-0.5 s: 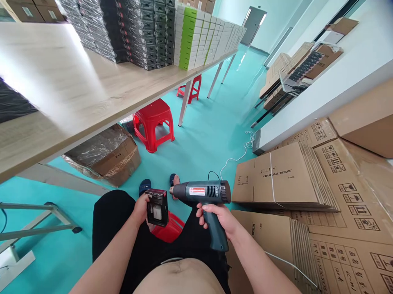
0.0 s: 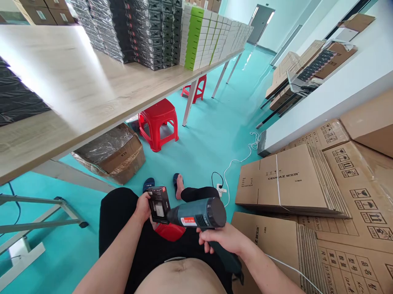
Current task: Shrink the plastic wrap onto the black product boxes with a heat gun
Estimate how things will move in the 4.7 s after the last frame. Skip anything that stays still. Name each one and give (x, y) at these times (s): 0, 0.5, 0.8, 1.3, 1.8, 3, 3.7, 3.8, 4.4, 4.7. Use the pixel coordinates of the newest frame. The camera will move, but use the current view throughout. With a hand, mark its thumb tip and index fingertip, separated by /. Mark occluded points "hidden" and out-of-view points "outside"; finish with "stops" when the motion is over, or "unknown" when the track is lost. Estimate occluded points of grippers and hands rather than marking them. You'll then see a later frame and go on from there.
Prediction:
dark teal heat gun: (201, 215) (202, 195) (199, 203) (203, 221) (210, 201) (203, 193) (198, 201) (209, 196) (201, 189) (198, 208)
black plastic-wrapped product box: (159, 205) (159, 207) (158, 205) (156, 202) (150, 199) (155, 194) (154, 192) (155, 193) (159, 201) (154, 198)
left hand: (152, 196)/(153, 195) (153, 197)/(152, 196) (153, 195)/(153, 194) (151, 193)/(152, 191) (147, 182)/(165, 189) (146, 185)/(155, 189) (145, 186)/(153, 187) unknown
right hand: (202, 235)/(198, 233) (196, 211)/(192, 210) (198, 225)/(193, 223) (203, 242)/(197, 239) (212, 219)/(206, 218) (199, 212)/(195, 211) (195, 219)/(190, 217) (205, 211)/(199, 211) (197, 205)/(192, 204) (200, 229)/(196, 226)

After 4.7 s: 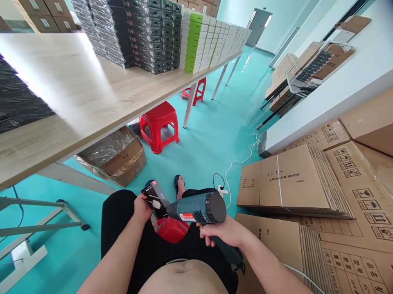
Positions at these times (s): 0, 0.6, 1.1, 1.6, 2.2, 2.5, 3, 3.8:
dark teal heat gun: (200, 209) (211, 198) (208, 208) (208, 216) (199, 203) (202, 199) (209, 202) (196, 202)
black plastic-wrapped product box: (155, 200) (158, 196) (157, 198) (157, 199) (165, 200) (169, 200) (161, 203) (156, 209)
left hand: (149, 197)/(151, 192) (151, 197)/(153, 192) (149, 197)/(149, 192) (148, 197)/(148, 193) (163, 204)/(169, 199) (161, 204)/(167, 197) (157, 202)/(159, 194) (154, 193)/(159, 192)
right hand: (201, 230)/(197, 227) (210, 212)/(204, 213) (209, 226)/(203, 225) (208, 235)/(202, 231) (198, 221)/(193, 219) (200, 217)/(196, 215) (209, 218)/(203, 217) (197, 224)/(192, 223)

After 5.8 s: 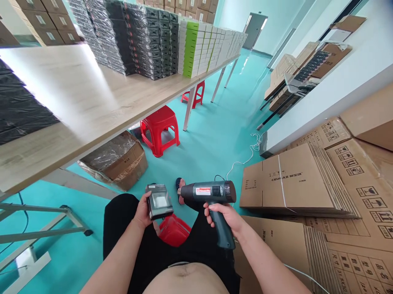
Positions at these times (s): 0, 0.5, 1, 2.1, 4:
dark teal heat gun: (211, 193) (205, 189) (203, 196) (192, 204) (190, 189)
black plastic-wrapped product box: (160, 203) (162, 206) (162, 206) (152, 196) (154, 209)
right hand: (210, 206)/(204, 206) (206, 205)/(202, 205) (207, 215)/(202, 215) (190, 222)/(187, 218) (194, 205)/(189, 205)

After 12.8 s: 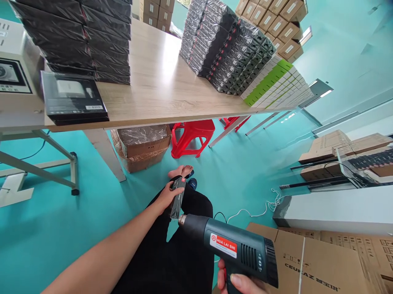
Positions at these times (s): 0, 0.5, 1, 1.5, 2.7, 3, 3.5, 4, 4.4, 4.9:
dark teal heat gun: hidden (227, 237) (223, 215) (210, 213) (233, 218) (219, 211) (205, 230) (216, 200) (207, 221) (217, 200)
black plastic-wrapped product box: (177, 199) (176, 200) (173, 196) (169, 200) (172, 202) (171, 204) (171, 199) (172, 204) (173, 201) (171, 204)
left hand: (181, 188)/(176, 181) (181, 189)/(172, 181) (171, 185)/(175, 187) (167, 187)/(173, 193) (171, 189)/(178, 196) stops

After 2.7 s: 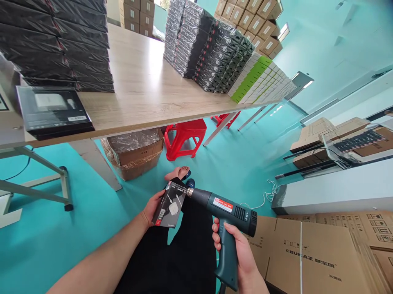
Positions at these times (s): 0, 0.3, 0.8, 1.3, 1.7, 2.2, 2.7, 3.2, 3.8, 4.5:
dark teal heat gun: (228, 212) (214, 207) (202, 228) (210, 197) (203, 218) (211, 197) (218, 199) (210, 225) (195, 234) (208, 228)
right hand: (224, 222)/(216, 219) (211, 225)/(203, 222) (204, 245)/(198, 242) (207, 218)/(201, 215) (203, 243)/(199, 244) (207, 212)/(202, 209) (217, 215)/(211, 213) (210, 244)/(203, 241) (199, 258)/(197, 262) (213, 249)/(207, 247)

